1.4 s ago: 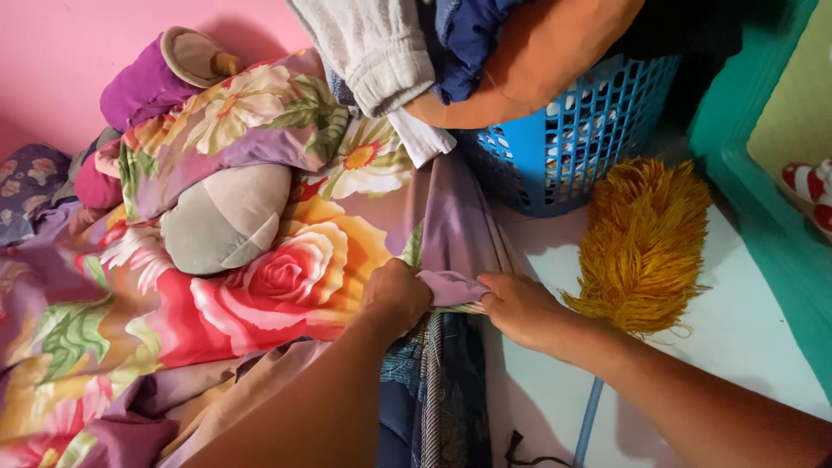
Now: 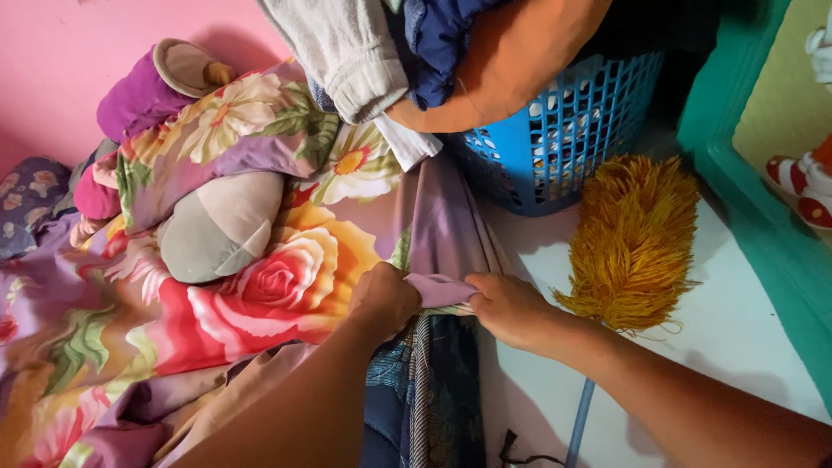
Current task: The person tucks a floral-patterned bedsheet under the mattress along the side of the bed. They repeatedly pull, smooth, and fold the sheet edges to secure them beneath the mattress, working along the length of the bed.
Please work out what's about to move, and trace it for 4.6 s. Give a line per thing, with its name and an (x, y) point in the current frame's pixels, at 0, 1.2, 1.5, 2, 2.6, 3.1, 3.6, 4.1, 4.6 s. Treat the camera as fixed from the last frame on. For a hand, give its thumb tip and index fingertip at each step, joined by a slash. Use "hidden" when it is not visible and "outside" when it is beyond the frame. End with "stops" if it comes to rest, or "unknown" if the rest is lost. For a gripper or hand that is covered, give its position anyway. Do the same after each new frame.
purple floral bedsheet: (260, 286) (245, 295) (230, 294) (213, 320) (221, 304) (239, 296) (238, 299) stops
left hand: (407, 293)/(408, 288) (407, 310)/(407, 319) (402, 312)/(399, 327) (336, 369)/(333, 369) (354, 361)/(349, 365) (371, 344)/(362, 347) (370, 345)/(361, 349) (373, 347)/(367, 350) (360, 354)/(366, 353)
right hand: (477, 296)/(462, 304) (484, 265)/(468, 266) (479, 271)/(489, 284) (480, 349)/(461, 325) (429, 350)/(429, 344) (434, 358)/(436, 342) (431, 359)/(433, 337) (435, 364)/(434, 340) (445, 374)/(428, 344)

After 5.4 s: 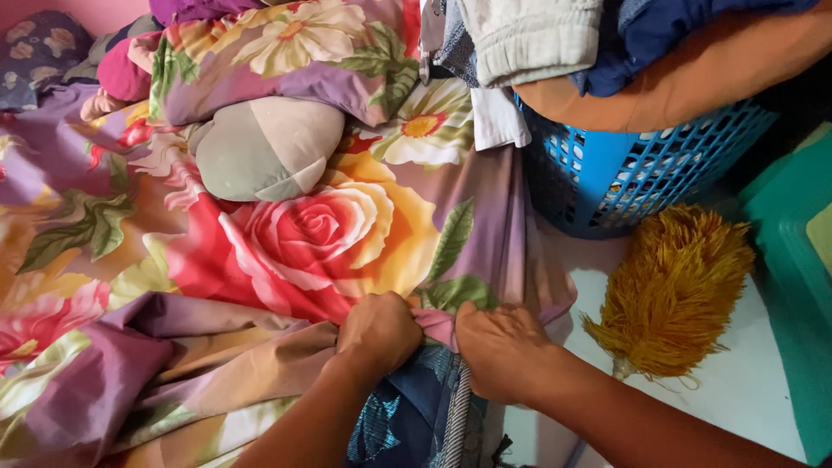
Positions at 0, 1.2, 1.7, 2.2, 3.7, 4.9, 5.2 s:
purple floral bedsheet: (295, 238) (309, 224) (240, 271) (155, 287) (292, 235) (253, 196) (264, 201)
grey and pale pink plush toy: (268, 148) (268, 138) (300, 180) (411, 363) hidden hidden hidden
left hand: (404, 322)/(404, 325) (269, 153)/(274, 167) (353, 258)/(333, 238) outside/(464, 436) (495, 438)/(402, 335) (404, 245)/(394, 240) (377, 231)/(378, 233)
right hand: (487, 368)/(472, 336) (484, 346)/(469, 323) (484, 359)/(477, 332) (546, 324)/(532, 314) (628, 408)/(621, 354) (488, 249)/(492, 245) (466, 220)/(454, 197)

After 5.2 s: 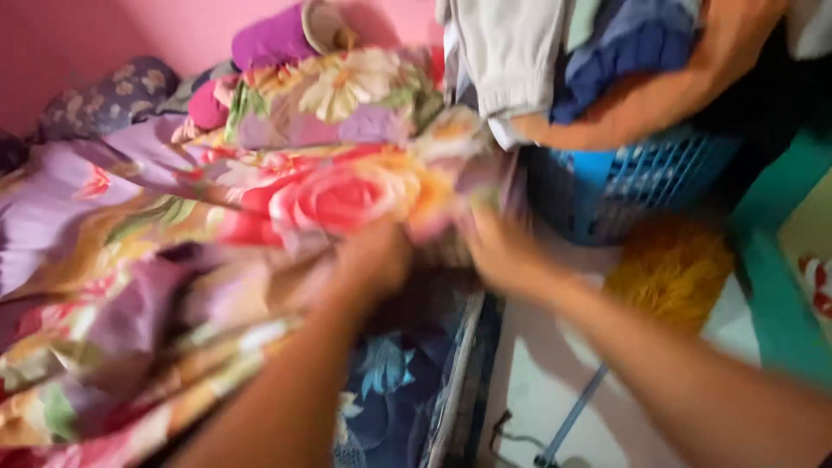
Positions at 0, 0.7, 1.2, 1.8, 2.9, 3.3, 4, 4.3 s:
purple floral bedsheet: (302, 211) (297, 220) (298, 224) (306, 227) (315, 226) (315, 223) (301, 221) (300, 226)
left hand: (378, 226)/(380, 230) (425, 293)/(394, 274) (392, 280)/(390, 274) (328, 312)/(320, 319) (369, 336)/(364, 341) (343, 346)/(338, 315) (214, 384)/(216, 373) unknown
right hand: (435, 213)/(429, 200) (450, 268)/(466, 270) (430, 300)/(420, 251) (434, 314)/(415, 303) (481, 324)/(468, 333) (394, 341)/(362, 303) (420, 339)/(390, 346) (419, 362)/(390, 347)

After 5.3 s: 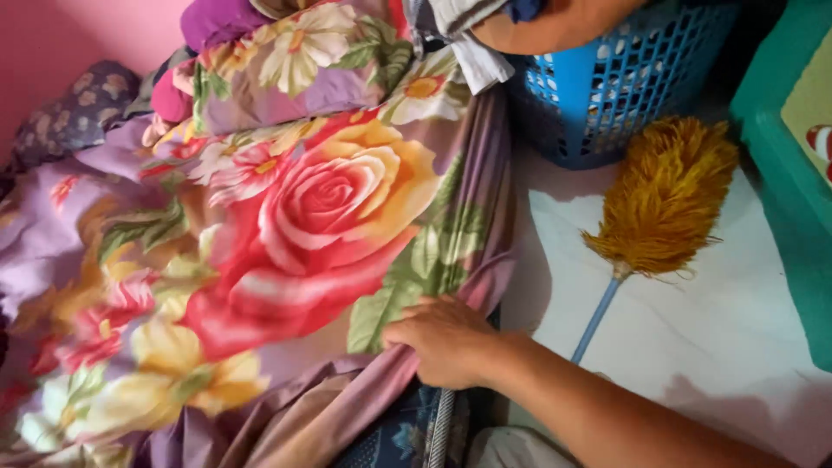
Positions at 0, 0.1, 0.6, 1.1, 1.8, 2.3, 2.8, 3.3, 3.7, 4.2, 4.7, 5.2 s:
purple floral bedsheet: (294, 214) (300, 207) (304, 202) (311, 208) (304, 206) (311, 205) (305, 205) (308, 197) stops
left hand: (176, 377)/(179, 359) (196, 370)/(203, 360) (470, 375)/(442, 292) (437, 332)/(431, 325) (405, 292)/(390, 275) (400, 282)/(397, 281) (394, 284)/(391, 285) (431, 315)/(401, 277) (428, 309)/(399, 264) (432, 312)/(399, 264) (425, 309)/(398, 266) (430, 316)/(400, 267)
right hand: (441, 354)/(401, 357) (454, 352)/(409, 349) (520, 387)/(502, 351) (453, 263)/(484, 288) (472, 283)/(483, 296) (475, 279)/(487, 292) (479, 282)/(489, 288) (481, 216)/(483, 223) (493, 182)/(495, 169) (520, 163)/(520, 176) (467, 149)/(475, 161) (469, 136)/(469, 146)

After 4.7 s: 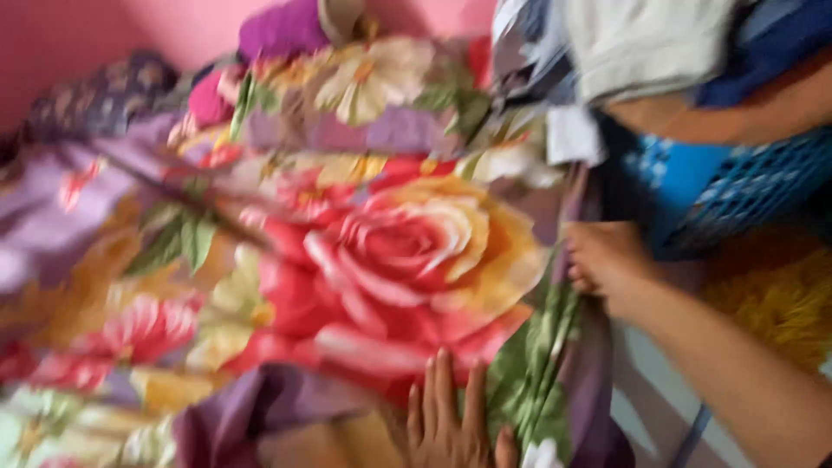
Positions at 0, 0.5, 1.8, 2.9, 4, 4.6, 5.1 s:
purple floral bedsheet: (364, 255) (367, 255) (339, 213) (343, 208) (335, 272) (354, 275) (354, 271)
left hand: (509, 428)/(474, 362) (512, 436)/(479, 366) (293, 153)/(278, 126) (355, 245)/(342, 244) (405, 378)/(398, 373) (408, 347)/(385, 312) (429, 394)/(415, 388)
right hand: (559, 227)/(568, 243) (562, 213)/(564, 225) (572, 71)/(555, 96) (570, 250)/(578, 185) (582, 389)/(548, 326) (577, 309)/(532, 307) (569, 354)/(565, 354)

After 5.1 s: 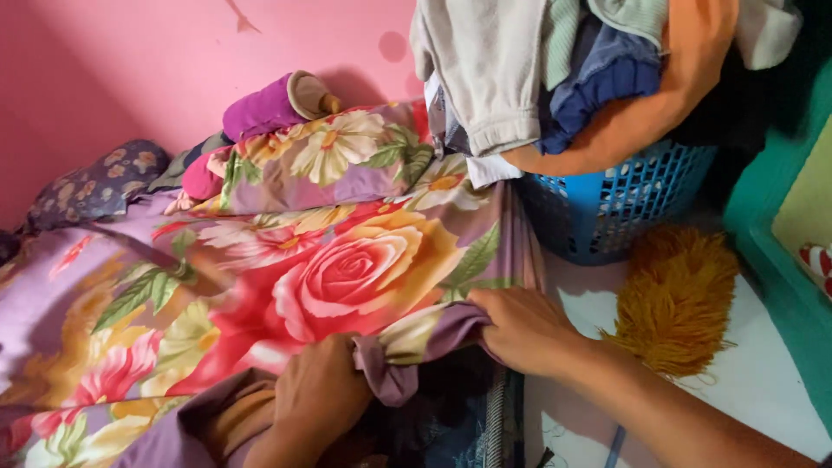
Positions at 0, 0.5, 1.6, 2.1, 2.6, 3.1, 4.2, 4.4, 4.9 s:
purple floral bedsheet: (318, 278) (319, 276) (315, 261) (334, 278) (331, 277) (327, 278) (325, 290) (327, 289) (342, 291)
left hand: (377, 363)/(370, 365) (389, 364)/(377, 371) (335, 337)/(340, 350) (399, 375)/(391, 380) (404, 377)/(393, 384) (415, 398)/(395, 391) (418, 390)/(406, 389) (423, 396)/(408, 388) (428, 400)/(416, 394)
right hand: (479, 326)/(480, 328) (484, 344)/(481, 337) (486, 307)/(458, 297) (518, 361)/(496, 362) (515, 367)/(498, 363) (519, 370)/(497, 365) (492, 363)/(490, 358) (495, 365)/(494, 364) (506, 369)/(500, 371)

